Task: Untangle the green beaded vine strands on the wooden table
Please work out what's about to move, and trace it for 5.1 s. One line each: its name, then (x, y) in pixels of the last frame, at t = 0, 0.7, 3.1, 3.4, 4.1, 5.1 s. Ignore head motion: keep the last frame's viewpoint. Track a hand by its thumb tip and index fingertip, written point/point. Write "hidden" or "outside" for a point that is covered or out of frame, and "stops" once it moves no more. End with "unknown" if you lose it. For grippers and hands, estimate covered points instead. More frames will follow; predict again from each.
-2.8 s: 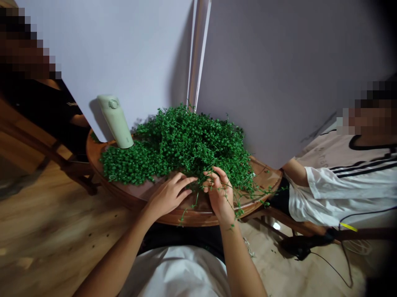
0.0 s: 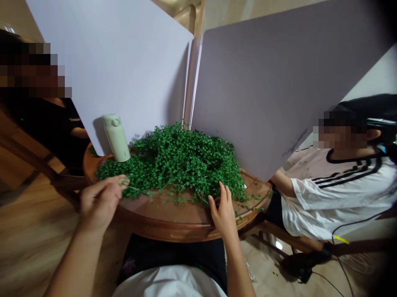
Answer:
long green beaded vine strand: hidden hidden outside outside (275, 293) (282, 295)
right hand: (211, 196)/(219, 183) (226, 199)/(226, 190) unknown

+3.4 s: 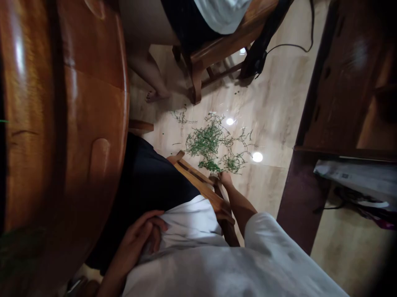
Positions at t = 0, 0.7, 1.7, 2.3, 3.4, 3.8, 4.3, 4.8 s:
long green beaded vine strand: (225, 168) (194, 211) hidden hidden hidden hidden hidden hidden
left hand: (153, 221)/(162, 215) (134, 244)/(155, 223) unknown

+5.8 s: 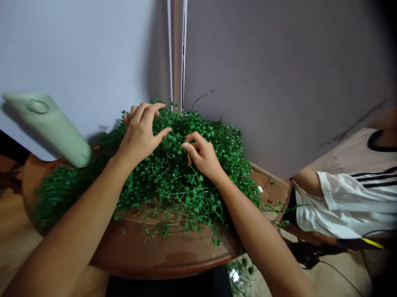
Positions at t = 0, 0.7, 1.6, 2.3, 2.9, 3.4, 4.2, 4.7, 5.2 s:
long green beaded vine strand: (179, 147) (180, 152) (177, 153) (189, 156) (180, 155) stops
left hand: (170, 129)/(169, 109) (174, 140)/(179, 141) (71, 91)/(84, 107) (68, 110)/(86, 115) (176, 147)/(177, 150) (179, 146)/(177, 147) (176, 147)/(178, 147) (176, 149)/(180, 142) (172, 147)/(177, 139)
right hand: (183, 143)/(187, 146) (182, 148)/(180, 156) (180, 146)/(176, 147) (187, 138)/(175, 145) (179, 148)/(176, 154) (178, 154)/(172, 137) (178, 152)/(178, 157) (180, 153)/(176, 155) (184, 155)/(178, 157)

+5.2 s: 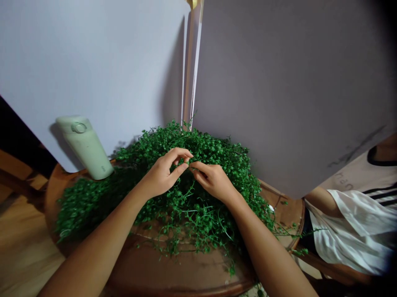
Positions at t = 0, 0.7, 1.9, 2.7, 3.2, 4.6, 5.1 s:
long green beaded vine strand: (190, 170) (198, 169) (198, 164) (188, 174) (187, 172) (191, 169) (186, 176)
left hand: (185, 164)/(190, 157) (136, 134)/(138, 129) (157, 143)/(160, 140) (188, 168)/(197, 167) (153, 141)/(159, 140) (186, 163)/(190, 161) (187, 167)/(189, 169)
right hand: (194, 171)/(189, 173) (196, 164)/(190, 162) (201, 156)/(200, 168) (188, 170)/(186, 180) (189, 166)/(185, 171) (190, 167)/(186, 155) (182, 175)/(183, 172)

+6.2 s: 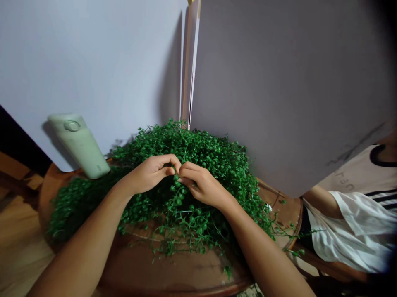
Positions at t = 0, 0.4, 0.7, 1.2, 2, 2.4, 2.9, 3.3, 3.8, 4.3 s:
long green beaded vine strand: (177, 180) (182, 177) (183, 173) (185, 173) (190, 167) (190, 172) (192, 175) (187, 173) (186, 167) (185, 167)
left hand: (179, 168)/(175, 174) (156, 148)/(161, 150) (185, 172)/(180, 169) (185, 170)/(181, 176) (155, 146)/(162, 148) (192, 189)/(187, 177) (190, 181)/(196, 179) (183, 168)/(184, 168) (180, 167)/(184, 169) (188, 172)/(184, 167)
right hand: (181, 179)/(179, 186) (182, 170)/(179, 174) (182, 173)/(184, 179) (182, 176)/(192, 186) (192, 166)/(188, 160) (192, 162)/(188, 164) (190, 162)/(183, 166) (176, 185)/(178, 161) (191, 165)/(180, 161) (191, 167)/(180, 164)

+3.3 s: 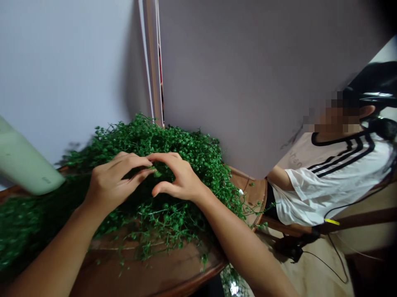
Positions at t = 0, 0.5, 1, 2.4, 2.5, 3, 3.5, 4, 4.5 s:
long green beaded vine strand: (155, 172) (155, 166) (154, 166) (166, 161) (167, 160) (158, 163) (158, 167) (153, 164) (152, 167)
left hand: (151, 168)/(151, 168) (148, 167)/(152, 169) (157, 171)/(151, 166) (117, 146)/(104, 150) (104, 142)/(95, 146) (152, 167)/(154, 161) (157, 168)/(159, 165) (156, 167)/(148, 165) (156, 167)/(151, 169)
right hand: (143, 187)/(144, 161) (161, 164)/(149, 161) (162, 165)/(149, 164) (163, 162)/(158, 158) (163, 162)/(158, 159) (156, 169)/(153, 161) (154, 171)/(154, 165) (155, 167)/(154, 161) (155, 170)/(159, 173)

